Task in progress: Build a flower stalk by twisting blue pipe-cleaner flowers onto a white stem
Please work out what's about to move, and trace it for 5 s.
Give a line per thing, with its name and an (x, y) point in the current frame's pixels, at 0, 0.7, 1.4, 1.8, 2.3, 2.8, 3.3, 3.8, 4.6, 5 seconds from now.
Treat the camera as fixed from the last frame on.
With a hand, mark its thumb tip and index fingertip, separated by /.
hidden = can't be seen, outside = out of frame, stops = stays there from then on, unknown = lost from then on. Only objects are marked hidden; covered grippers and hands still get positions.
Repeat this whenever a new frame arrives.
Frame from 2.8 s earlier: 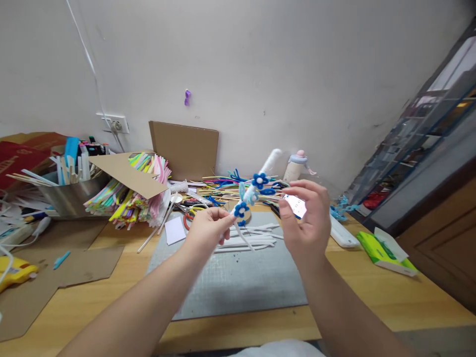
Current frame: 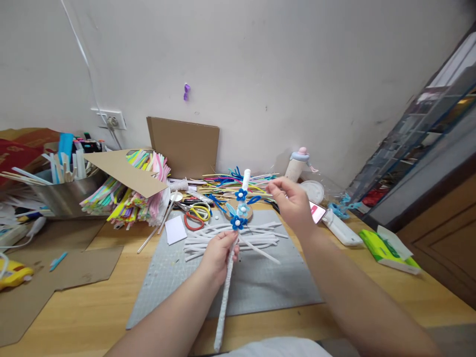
white stem with blue pipe-cleaner flowers: (237, 232) (244, 240) stops
left hand: (241, 233)/(238, 236) (248, 240)/(244, 243) (249, 241)/(243, 245) (248, 241)/(244, 245) (243, 237)/(240, 240) (243, 237)/(240, 243) stops
right hand: (269, 187)/(265, 191) (256, 218)/(254, 221) (254, 219)/(253, 220) (253, 219)/(252, 221) (245, 225)/(246, 229) (242, 228)/(248, 234) stops

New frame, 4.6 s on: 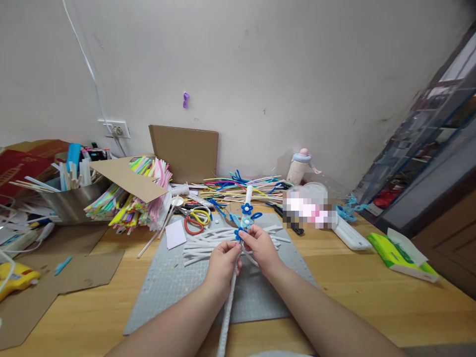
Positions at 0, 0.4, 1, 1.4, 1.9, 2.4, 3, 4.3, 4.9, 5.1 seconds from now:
white stem with blue pipe-cleaner flowers: (239, 245) (239, 244) (239, 245) (239, 245) (235, 245) (237, 243) (237, 244) (237, 244) (237, 244) (231, 237)
left hand: (244, 244)/(239, 248) (243, 243)/(239, 248) (243, 243)/(242, 249) (243, 244)/(238, 249) (240, 243)/(237, 248) (242, 242)/(237, 248) (241, 242)/(238, 248) (241, 242)/(238, 249) (240, 242)/(240, 248) (235, 237)/(234, 243)

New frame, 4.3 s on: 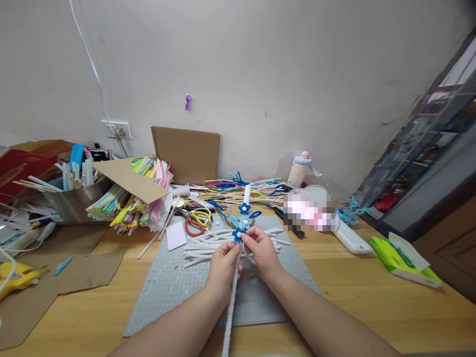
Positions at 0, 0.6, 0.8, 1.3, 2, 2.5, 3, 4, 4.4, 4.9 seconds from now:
white stem with blue pipe-cleaner flowers: (238, 246) (238, 246) (232, 239) (230, 237) (238, 239) (259, 261) (249, 252) (238, 235) (238, 239) (235, 241)
left hand: (242, 244)/(239, 251) (242, 244)/(241, 250) (236, 239)/(235, 245) (235, 236)/(234, 241) (240, 241)/(238, 246) (255, 266)/(261, 274) (256, 256)/(250, 264) unknown
right hand: (241, 234)/(246, 238) (243, 233)/(246, 237) (239, 236)/(239, 238) (247, 239)/(245, 241) (249, 247)/(248, 253) (258, 249)/(260, 255) unknown

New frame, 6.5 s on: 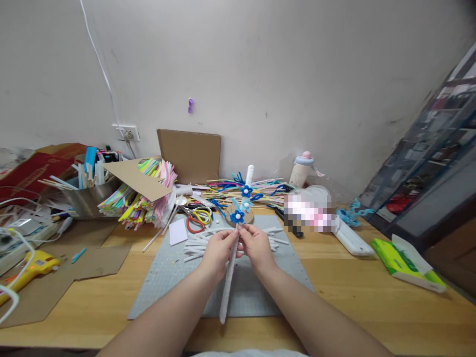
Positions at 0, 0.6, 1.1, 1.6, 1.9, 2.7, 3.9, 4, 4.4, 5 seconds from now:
white stem with blue pipe-cleaner flowers: (237, 229) (226, 221) (230, 237) (229, 237) (227, 226) (229, 232) (236, 255) (234, 240) (232, 224) (232, 227)
left hand: (242, 230)/(243, 236) (230, 223)/(230, 228) (228, 246)/(226, 249) (228, 240)/(228, 252) (228, 230)/(227, 240) (229, 236)/(227, 248) (233, 259)/(231, 265) (233, 246)/(229, 255) (237, 225)/(234, 228) (235, 228)/(233, 224)
right hand: (238, 227)/(236, 230) (240, 230)/(238, 236) (238, 229)/(241, 239) (237, 235)/(242, 242) (240, 244)/(238, 250) (236, 238)/(236, 251) (238, 257)/(236, 258) unknown

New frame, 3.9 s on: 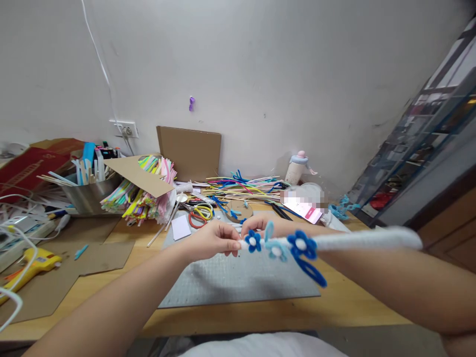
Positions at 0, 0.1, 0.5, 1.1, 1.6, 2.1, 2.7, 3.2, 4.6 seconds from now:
white stem with blue pipe-cleaner flowers: (245, 243) (243, 229) (238, 216) (238, 220) (237, 219) (237, 220) (225, 217) (219, 218) (224, 221)
small blue pipe-cleaner leaf: (234, 215) (234, 215) (234, 215) (234, 215) (234, 215) (234, 215) (234, 215) (234, 211) (264, 211)
left hand: (243, 246)/(241, 252) (243, 235)/(239, 243) (244, 217)/(239, 221) (241, 221)/(238, 217) (238, 221)/(239, 220) (241, 222)/(238, 219) (231, 218)/(228, 220) (224, 218)/(222, 220) (228, 223)/(227, 224)

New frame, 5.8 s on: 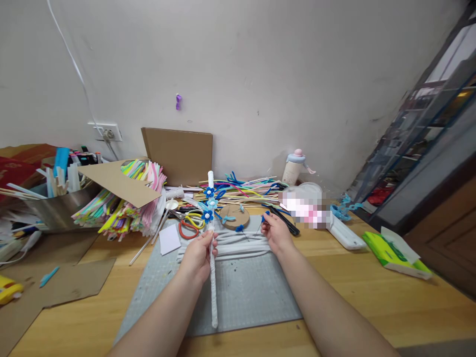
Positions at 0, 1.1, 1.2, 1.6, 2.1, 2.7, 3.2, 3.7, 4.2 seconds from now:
white stem with blue pipe-cleaner flowers: (210, 228) (199, 225) (200, 225) (208, 228) (227, 238) stops
small blue pipe-cleaner leaf: (266, 216) (279, 221) (278, 220) (254, 219) (246, 226) (248, 226) (246, 226) stops
left hand: (214, 231)/(214, 231) (202, 227)/(203, 227) (203, 228)/(203, 227) (211, 231)/(211, 230) (232, 243)/(230, 242) stops
right hand: (262, 214)/(265, 217) (277, 216)/(278, 218) (276, 215)/(276, 217) (254, 216)/(256, 218) (243, 224)/(243, 231) (243, 223)/(243, 229) (242, 224)/(243, 229) stops

